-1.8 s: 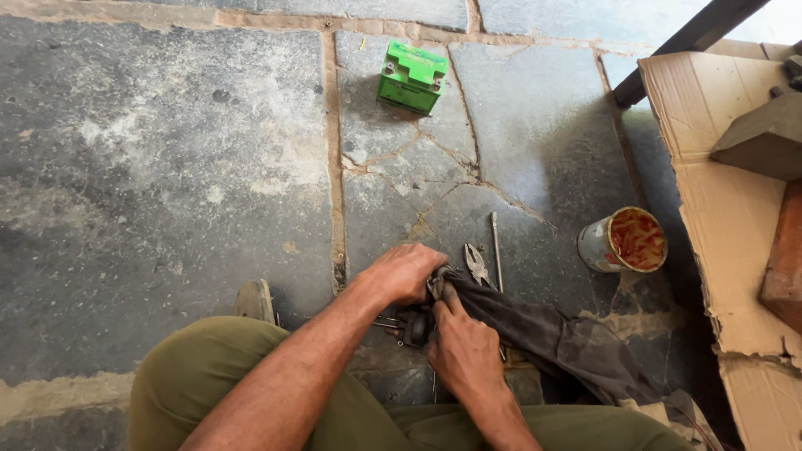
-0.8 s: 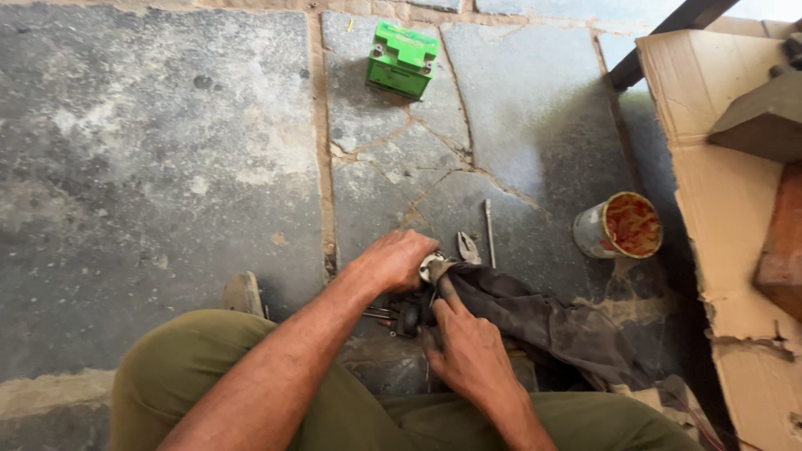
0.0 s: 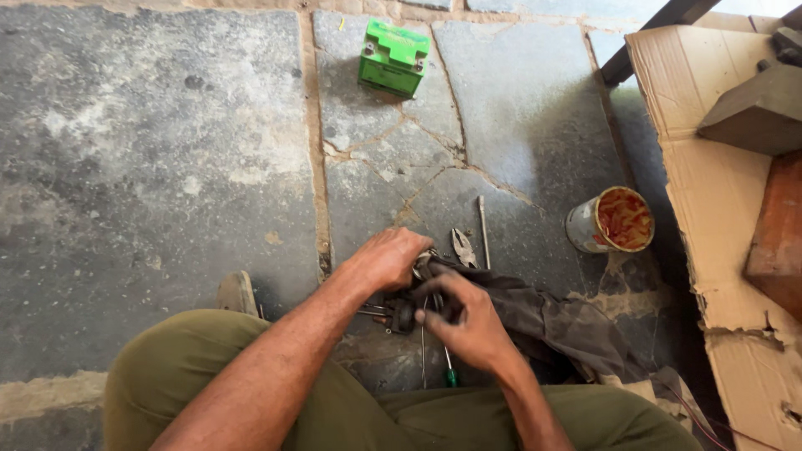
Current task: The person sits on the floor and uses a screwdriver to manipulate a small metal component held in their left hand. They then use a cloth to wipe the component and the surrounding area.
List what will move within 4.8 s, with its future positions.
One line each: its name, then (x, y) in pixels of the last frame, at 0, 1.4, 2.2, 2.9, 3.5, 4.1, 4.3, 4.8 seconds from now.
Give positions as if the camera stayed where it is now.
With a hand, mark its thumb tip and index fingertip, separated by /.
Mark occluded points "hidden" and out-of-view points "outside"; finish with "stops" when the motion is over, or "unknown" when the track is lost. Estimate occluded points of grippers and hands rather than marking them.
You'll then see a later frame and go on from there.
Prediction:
dark grey and beige cloth: (558, 326) (567, 329) (580, 335) (574, 332) (570, 313) (604, 345) stops
thin metal rod tool: (424, 345) (424, 345) (424, 345) (424, 345) (424, 345) (424, 345) (429, 322) (451, 289)
left hand: (405, 272)/(421, 259) (417, 275)/(428, 257) (411, 276)/(422, 259) (418, 277)/(425, 263) (410, 275)/(427, 257) (405, 268)/(419, 251) (404, 263)/(417, 246) (402, 277)/(413, 243)
right hand: (420, 318)/(423, 294) (431, 324)/(426, 299) (494, 260)/(507, 232) (439, 281)/(444, 242) (610, 277)/(605, 255) (449, 323)/(464, 318) (429, 318)/(442, 314) (460, 285)/(473, 282)

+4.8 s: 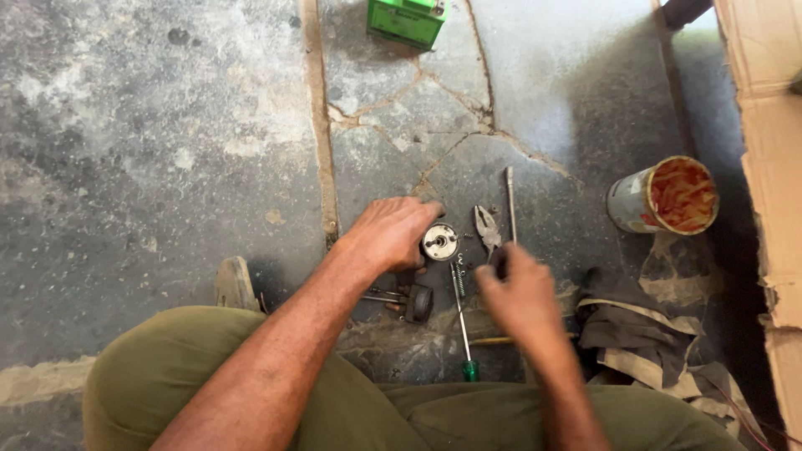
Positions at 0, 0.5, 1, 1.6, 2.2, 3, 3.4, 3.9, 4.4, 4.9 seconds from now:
thin metal rod tool: (485, 302) (550, 264) (522, 301) (488, 308) (487, 324) (483, 334) (498, 330) (478, 330) (502, 304) (501, 307)
left hand: (414, 259)/(427, 221) (415, 254)/(434, 224) (413, 251)/(441, 210) (415, 262)/(448, 215) (423, 258)/(447, 219) (429, 275)/(447, 226) (430, 275)/(445, 229) (433, 265)/(461, 221) (431, 280)/(454, 226) (437, 278)/(444, 232)
right hand: (480, 269)/(495, 265) (533, 257)/(522, 227) (489, 273)/(485, 251) (464, 276)/(464, 259) (467, 291)/(462, 260) (463, 292)/(455, 267) (470, 296)/(460, 276) (456, 294)/(450, 273) (459, 273)/(458, 279) (456, 276)/(449, 275)

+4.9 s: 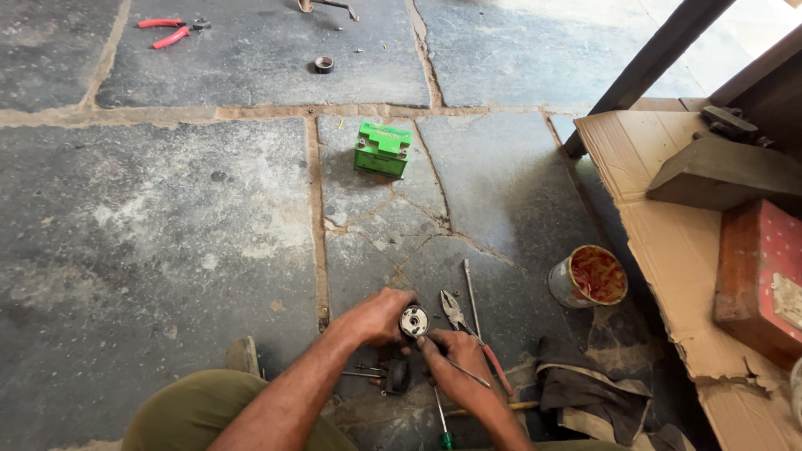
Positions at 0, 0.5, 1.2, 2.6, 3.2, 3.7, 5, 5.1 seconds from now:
left hand: (408, 350)/(411, 312) (407, 350)/(411, 308) (403, 354)/(434, 297) (396, 333)/(409, 295) (401, 326)/(407, 300) (401, 321)/(408, 298) (403, 326)/(409, 296) (400, 332)/(407, 302)
right hand: (419, 340)/(414, 343) (415, 338)/(413, 340) (431, 331)/(433, 337) (431, 337)/(437, 348) (425, 342)/(433, 352) (430, 337)/(435, 348) (430, 339)/(429, 335) (430, 338)/(429, 334)

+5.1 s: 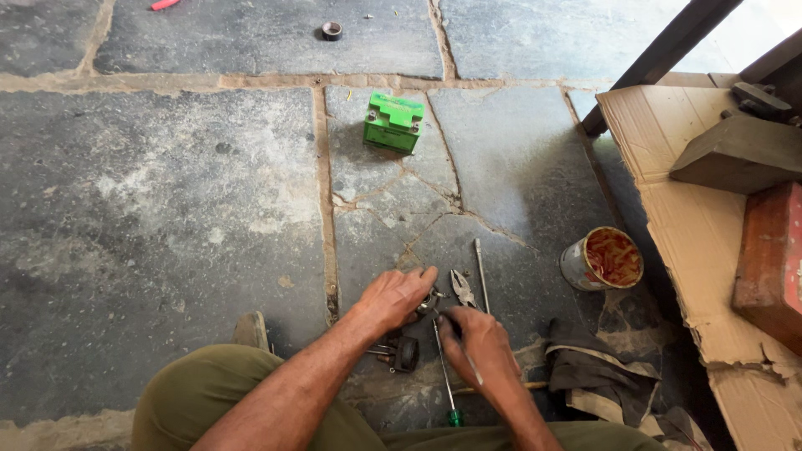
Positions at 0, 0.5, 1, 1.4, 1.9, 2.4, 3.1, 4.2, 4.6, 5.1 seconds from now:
left hand: (413, 312)/(421, 282) (414, 310)/(423, 278) (410, 312)/(421, 284) (412, 315)/(422, 278) (413, 317)/(423, 288) (425, 329)/(421, 290) (423, 331)/(414, 292) stops

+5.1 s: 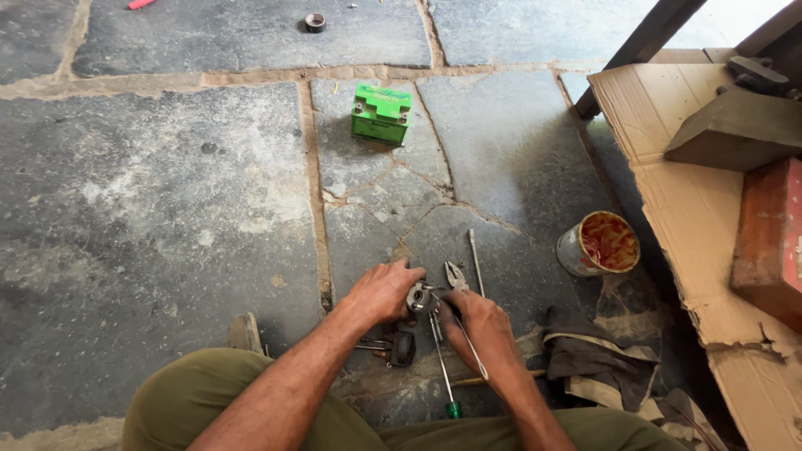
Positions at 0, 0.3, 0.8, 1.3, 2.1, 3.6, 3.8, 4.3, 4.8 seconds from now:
left hand: (412, 322)/(421, 278) (408, 310)/(419, 281) (407, 308)/(419, 280) (403, 306)/(418, 283) stops

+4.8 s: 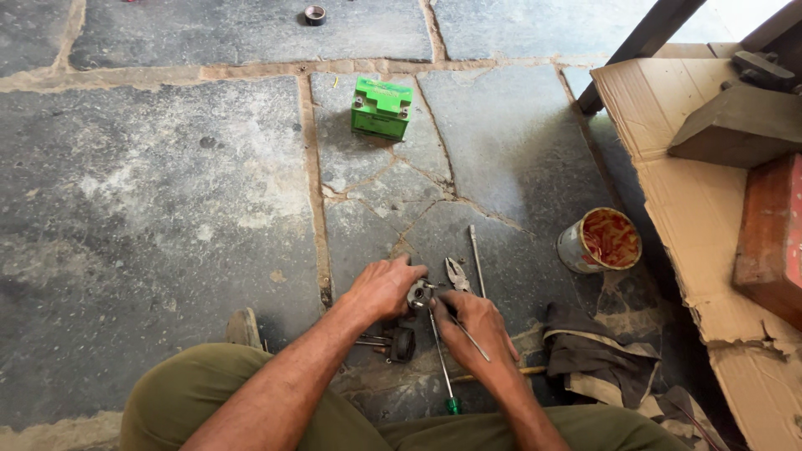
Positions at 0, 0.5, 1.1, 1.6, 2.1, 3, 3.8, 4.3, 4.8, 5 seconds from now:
right hand: (434, 303)/(436, 302) (433, 307)/(438, 310) (432, 304)/(435, 305) (432, 302)/(434, 301) (435, 297)/(439, 294) (431, 300)/(433, 296) (442, 300)/(437, 286) stops

